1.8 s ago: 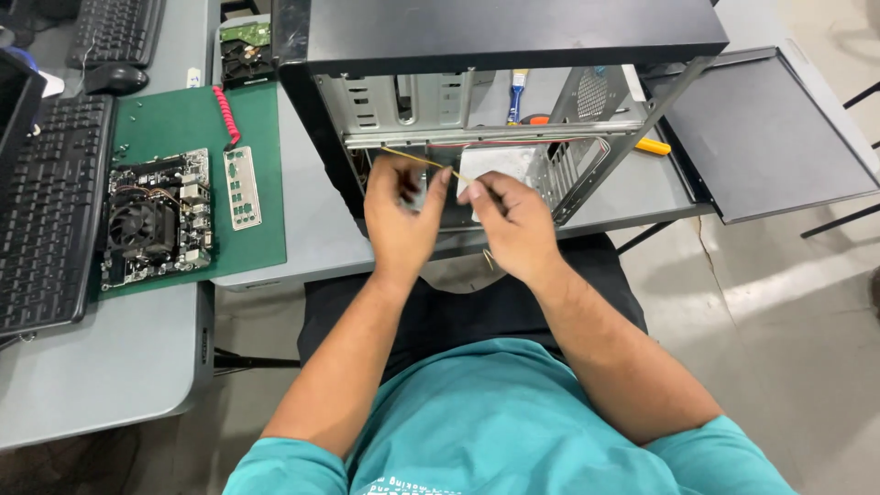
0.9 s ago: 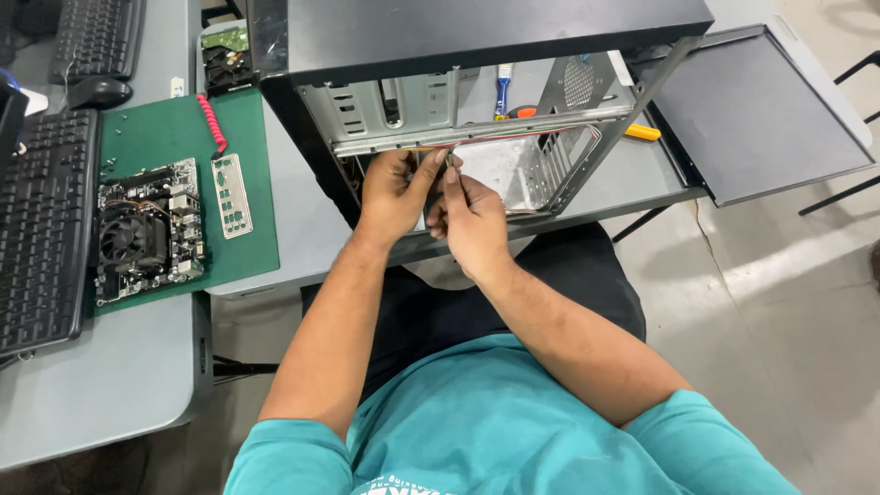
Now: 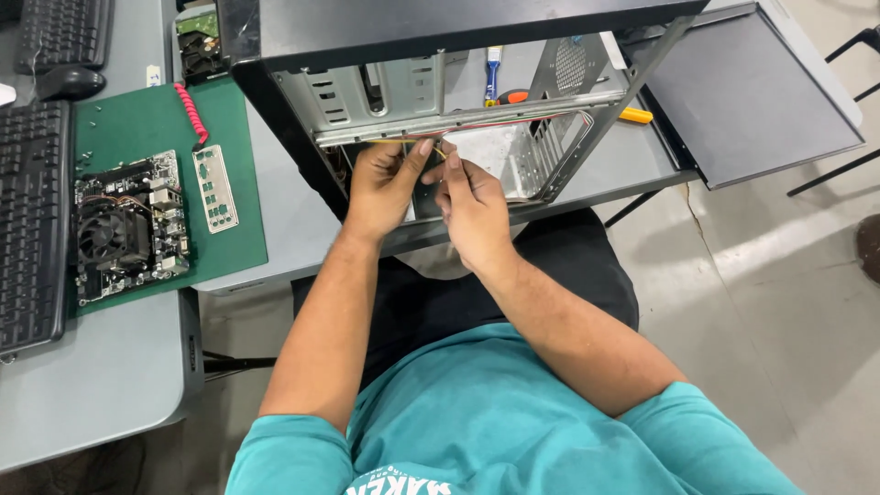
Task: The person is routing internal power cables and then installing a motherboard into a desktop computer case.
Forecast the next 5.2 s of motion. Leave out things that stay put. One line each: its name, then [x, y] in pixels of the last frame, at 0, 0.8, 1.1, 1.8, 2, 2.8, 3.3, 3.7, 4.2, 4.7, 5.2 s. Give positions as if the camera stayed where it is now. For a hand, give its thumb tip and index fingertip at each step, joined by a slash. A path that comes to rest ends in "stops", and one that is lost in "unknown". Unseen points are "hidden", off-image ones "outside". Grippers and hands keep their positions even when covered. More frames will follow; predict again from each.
yellow and black cable: [443, 154] [442, 155] [445, 180] [440, 165] [444, 172] [437, 191] [442, 192] [444, 191] [445, 190] [447, 188] [446, 176]
left hand: [428, 146]/[438, 134] [445, 142]/[433, 177] [445, 141]/[424, 180] [451, 143]/[429, 180] [452, 141]/[431, 179] [448, 139]/[436, 176] [449, 138]/[442, 175] [451, 139]/[448, 171] [456, 142]/[440, 181] [444, 145]/[450, 163] [443, 145]/[451, 161]
right hand: [453, 145]/[418, 171] [441, 159]/[424, 170] [440, 154]/[434, 167] [440, 163]/[433, 186] [443, 175]/[428, 187] [438, 195]/[421, 200] [444, 196]/[431, 201] [442, 197]/[440, 199] [437, 192]/[429, 199] [443, 193]/[460, 219] [445, 182]/[450, 177]

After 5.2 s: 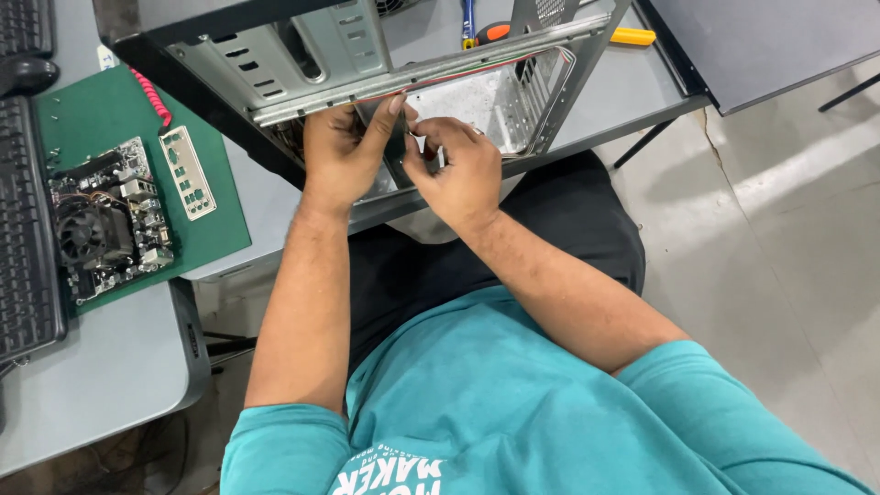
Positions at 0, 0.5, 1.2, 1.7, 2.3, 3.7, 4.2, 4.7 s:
yellow and black cable: [408, 133] [415, 157] [417, 156] [418, 157] [419, 160] [429, 153] stops
left hand: [396, 99]/[411, 116] [400, 113]/[405, 107] [404, 101]/[411, 121] [406, 104]/[413, 115] [414, 133]/[415, 129] [434, 155]/[410, 159] [438, 155]/[415, 157] [441, 157]/[415, 154]
right hand: [412, 141]/[416, 134] [411, 144]/[417, 137] [415, 166]/[429, 164] [417, 169]/[423, 173] [420, 170]/[425, 177] [444, 165]/[441, 189] [434, 162]/[431, 187] [443, 164]/[430, 186]

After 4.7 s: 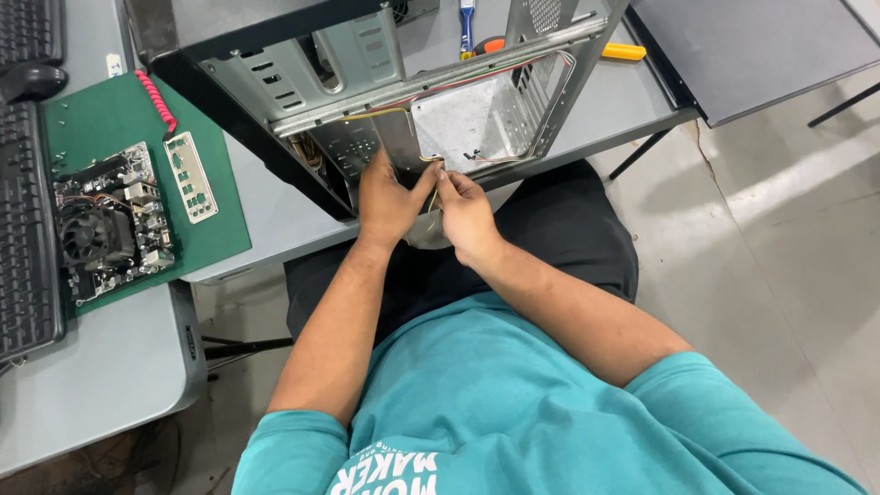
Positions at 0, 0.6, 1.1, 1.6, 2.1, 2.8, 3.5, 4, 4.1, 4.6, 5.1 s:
left hand: [441, 162]/[416, 159] [445, 164]/[420, 162] [440, 163]/[418, 159] [441, 165]/[416, 162] [443, 167]/[414, 159] [450, 181]/[392, 156] [452, 180]/[387, 151] stops
right hand: [442, 170]/[429, 190] [445, 176]/[442, 188] [446, 183]/[436, 191] [453, 181]/[442, 187] [454, 190]/[448, 194] [471, 180]/[476, 181] [489, 171]/[496, 168] [486, 179]/[494, 182] [480, 180]/[489, 186] [484, 177]/[493, 184] [477, 181]/[490, 183]

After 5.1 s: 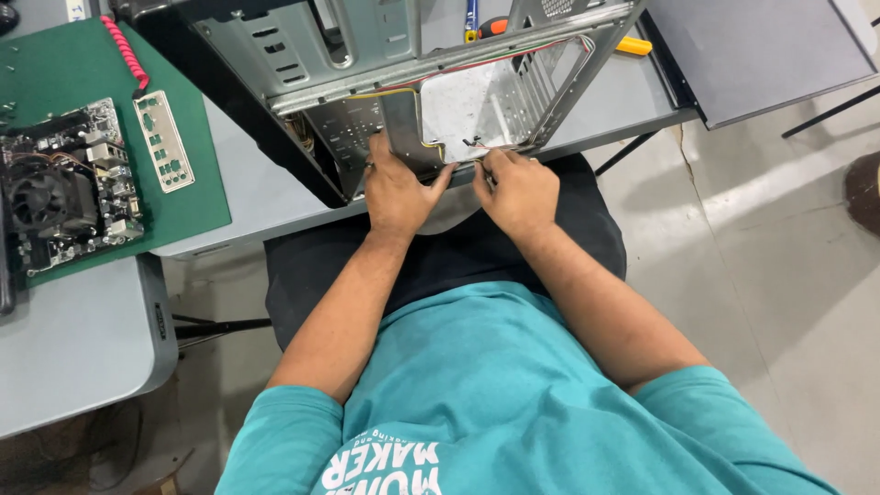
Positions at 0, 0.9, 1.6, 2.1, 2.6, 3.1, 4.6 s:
yellow and black cable: [441, 144] [439, 145] [442, 140] [441, 142] [441, 139] [426, 139] [422, 140]
left hand: [452, 165]/[385, 129] [452, 165]/[385, 128] [453, 166]/[385, 125] [445, 181]/[378, 138] [454, 167]/[456, 165] [457, 157]/[459, 169] [473, 161]/[469, 170]
right hand: [479, 169]/[492, 172] [486, 166]/[481, 161] [481, 162]/[478, 163] [488, 162]/[498, 159] [491, 159]/[502, 159] [495, 157]/[502, 157] [507, 165]/[512, 158]

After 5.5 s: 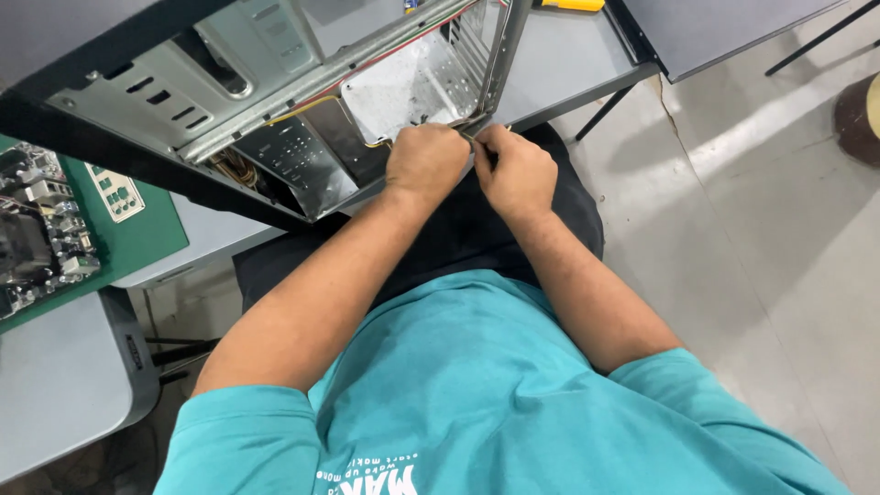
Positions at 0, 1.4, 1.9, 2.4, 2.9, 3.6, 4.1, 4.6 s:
left hand: [442, 143]/[446, 158] [441, 142]/[447, 158] [440, 153]/[444, 163] [440, 164]/[440, 171] [444, 192]/[428, 152] [456, 142]/[452, 125] [440, 159]/[445, 162] [444, 153]/[446, 163]
right hand: [479, 148]/[485, 148] [468, 128]/[465, 116] [467, 155]/[484, 138] [469, 173]/[464, 128] [464, 194]/[449, 148] [489, 163]/[488, 151] [483, 192]/[480, 173] [471, 150]/[477, 151]

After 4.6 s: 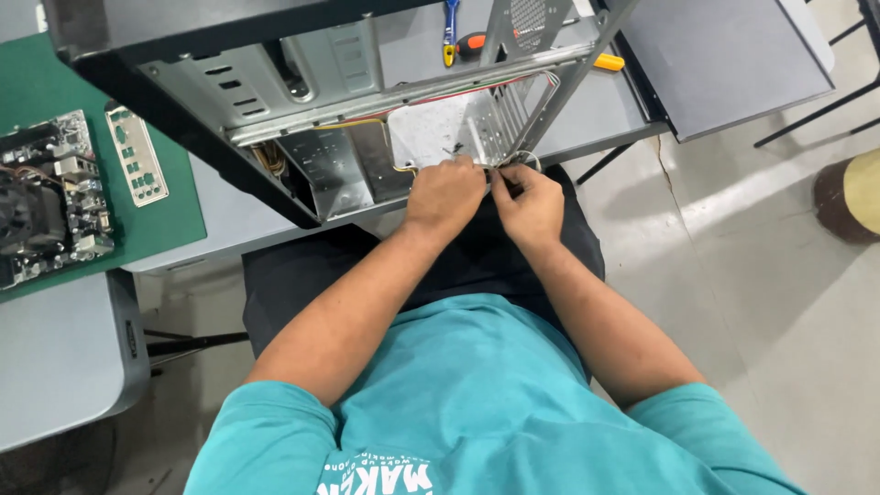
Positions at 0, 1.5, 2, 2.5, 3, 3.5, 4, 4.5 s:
left hand: [464, 174]/[465, 183] [467, 160]/[467, 176] [468, 163]/[465, 171] [474, 163]/[466, 171] [470, 162]/[467, 168] [472, 166]/[470, 171] [477, 160]/[469, 168] [474, 155]/[467, 168]
right hand: [491, 174]/[496, 176] [493, 170]/[501, 171] [494, 169]/[494, 170] [496, 173]/[496, 188] [495, 170]/[497, 186] [496, 170]/[496, 181] [495, 154]/[501, 160] [507, 162]/[507, 193]

